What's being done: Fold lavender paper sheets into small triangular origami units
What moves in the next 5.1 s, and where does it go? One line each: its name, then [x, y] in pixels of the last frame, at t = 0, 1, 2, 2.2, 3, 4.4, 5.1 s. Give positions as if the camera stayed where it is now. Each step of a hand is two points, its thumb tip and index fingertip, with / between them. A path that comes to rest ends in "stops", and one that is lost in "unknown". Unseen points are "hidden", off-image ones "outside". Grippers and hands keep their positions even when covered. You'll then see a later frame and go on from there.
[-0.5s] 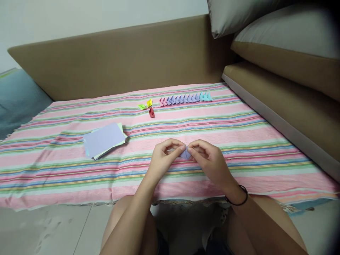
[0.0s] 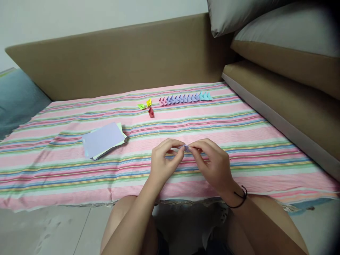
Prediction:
left hand: [184, 148]/[186, 148] [181, 145]/[183, 139] [180, 142]/[177, 146] [181, 144]/[181, 144] [186, 153]/[178, 156] [187, 153]/[185, 144] [186, 149]/[188, 147]
right hand: [192, 150]/[189, 151] [192, 149]/[190, 150] [189, 148]/[189, 150] [189, 148]/[189, 150] [199, 140]/[196, 141] [190, 152]/[192, 148] [192, 146]/[195, 146]

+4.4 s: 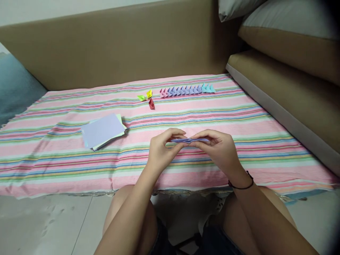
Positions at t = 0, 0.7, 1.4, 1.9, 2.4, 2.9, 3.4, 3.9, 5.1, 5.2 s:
folded lavender origami piece: [189, 141] [187, 142] [187, 131] [189, 131] [190, 133] [188, 138] [189, 137] [189, 137] [181, 137] [180, 135]
left hand: [187, 143]/[185, 135] [186, 141]/[188, 138] [184, 134]/[183, 129] [189, 136]/[184, 136] [187, 136]/[184, 135] [190, 142]/[186, 138] [191, 143]/[184, 139] [185, 133]/[182, 139] [183, 139]/[177, 135] [181, 137]/[177, 134]
right hand: [191, 143]/[193, 139] [193, 137]/[195, 137] [192, 139]/[191, 130] [193, 133]/[192, 134] [190, 137]/[189, 134] [191, 139]/[191, 136] [191, 141]/[192, 136] [190, 139]/[190, 135] [193, 135]/[190, 136] [194, 134]/[190, 135]

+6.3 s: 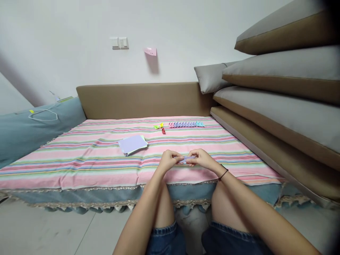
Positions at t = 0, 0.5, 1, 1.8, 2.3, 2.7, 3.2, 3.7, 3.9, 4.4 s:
folded lavender origami piece: [185, 159] [186, 160] [181, 139] stops
left hand: [185, 158]/[185, 160] [185, 161]/[185, 160] [178, 133]/[176, 134] [176, 133]/[177, 135] [172, 133]/[174, 134] [175, 134]/[172, 135] [180, 135]/[177, 136] [179, 138]/[179, 135] stops
right hand: [185, 161]/[187, 162] [186, 162]/[186, 163] [180, 140]/[181, 141] [179, 141]/[179, 143] [177, 141]/[178, 144] [178, 140]/[177, 142] [180, 140]/[179, 137] [183, 138]/[183, 138] [183, 138]/[183, 138] [182, 140]/[180, 140]

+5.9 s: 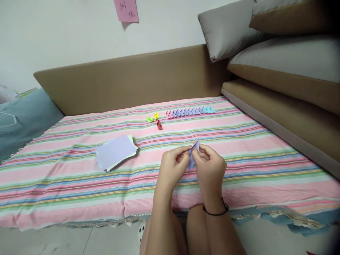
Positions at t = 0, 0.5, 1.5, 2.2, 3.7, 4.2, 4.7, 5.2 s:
folded lavender origami piece: [194, 153] [196, 153] [184, 151] [182, 150] [181, 147] [179, 146] stops
left hand: [189, 153]/[195, 146] [192, 153]/[197, 146] [187, 151]/[184, 145] [187, 150]/[184, 145] [180, 142]/[179, 143] [178, 143]/[179, 140] [176, 142]/[178, 136] [176, 143]/[170, 131]
right hand: [194, 149]/[193, 145] [194, 148]/[193, 146] [186, 152]/[191, 140] [182, 155]/[185, 152] [186, 150]/[184, 146] [185, 148]/[184, 146] [185, 148]/[186, 143] [187, 148]/[186, 147]

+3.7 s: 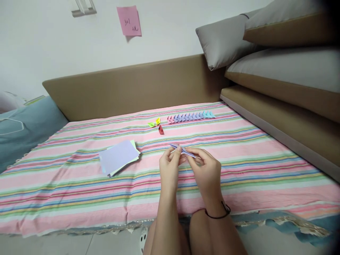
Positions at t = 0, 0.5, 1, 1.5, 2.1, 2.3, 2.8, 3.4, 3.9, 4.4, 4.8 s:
folded lavender origami piece: [183, 152] [181, 150] [181, 151] [180, 150] [178, 152] [178, 151] [181, 152] [177, 151] [183, 149] [175, 154] [172, 158]
left hand: [182, 146]/[181, 147] [181, 148]/[181, 144] [178, 147]/[180, 141] [179, 148]/[173, 136] [179, 156]/[176, 142] [178, 156]/[178, 145] [180, 154]/[181, 149] [180, 151]/[182, 148] [184, 152]/[182, 145] [174, 149]/[176, 152] [167, 148]/[168, 150]
right hand: [188, 155]/[186, 151] [187, 153]/[186, 150] [187, 152]/[188, 148] [189, 153]/[188, 152] [186, 157]/[180, 149] [184, 157]/[179, 152] [184, 156]/[182, 153] [186, 157]/[186, 150] [189, 151]/[186, 150] [183, 157]/[182, 153] [180, 161]/[181, 160]

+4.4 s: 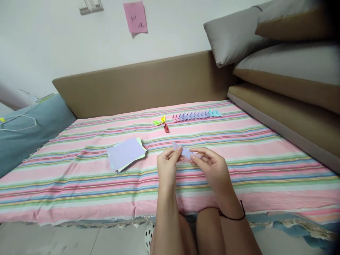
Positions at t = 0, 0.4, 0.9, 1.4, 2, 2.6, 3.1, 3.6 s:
folded lavender origami piece: [183, 152] [180, 155] [189, 143] [182, 138] [167, 119] stops
left hand: [182, 147]/[184, 150] [175, 146]/[176, 147] [189, 137]/[181, 138] [184, 133]/[179, 133] [187, 140]/[182, 138] [189, 138]/[186, 137] stops
right hand: [191, 155]/[189, 151] [188, 158]/[189, 158] [196, 145]/[196, 146] [189, 144]/[188, 147] [170, 121]/[170, 123] stops

